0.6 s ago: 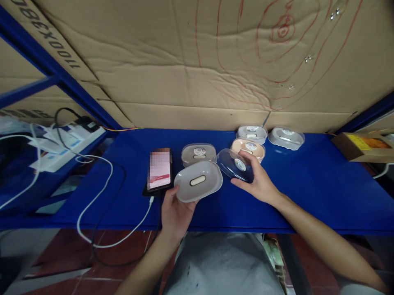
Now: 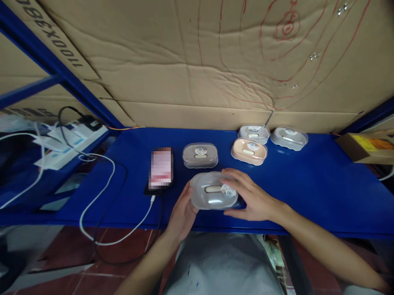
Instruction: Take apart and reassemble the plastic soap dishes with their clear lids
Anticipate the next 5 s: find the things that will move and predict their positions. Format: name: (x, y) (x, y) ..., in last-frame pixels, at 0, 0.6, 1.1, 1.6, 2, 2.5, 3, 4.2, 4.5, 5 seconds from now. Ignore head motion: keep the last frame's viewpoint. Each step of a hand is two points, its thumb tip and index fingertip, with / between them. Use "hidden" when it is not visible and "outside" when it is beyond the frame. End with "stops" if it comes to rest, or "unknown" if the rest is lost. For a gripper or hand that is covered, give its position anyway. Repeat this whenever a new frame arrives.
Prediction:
gray soap dish base: (211, 190) (213, 194) (212, 195) (211, 193) (211, 193) (214, 192) (214, 198) stops
clear plastic lid with sticker: (214, 191) (214, 196) (212, 197) (214, 196) (215, 194) (216, 192) (216, 199) stops
left hand: (192, 185)/(200, 178) (198, 201)/(203, 182) (196, 195)/(202, 183) (192, 187)/(200, 182) (202, 205)/(200, 181) (203, 196)/(205, 182) (201, 192)/(204, 184) (191, 185)/(207, 182) stops
right hand: (226, 213)/(220, 179) (223, 214)/(210, 202) (222, 214)/(209, 199) (222, 211)/(213, 190) (222, 210)/(216, 187) (220, 216)/(216, 182) (221, 218)/(212, 190) (223, 225)/(216, 181) (223, 224)/(216, 183) (223, 224)/(216, 185)

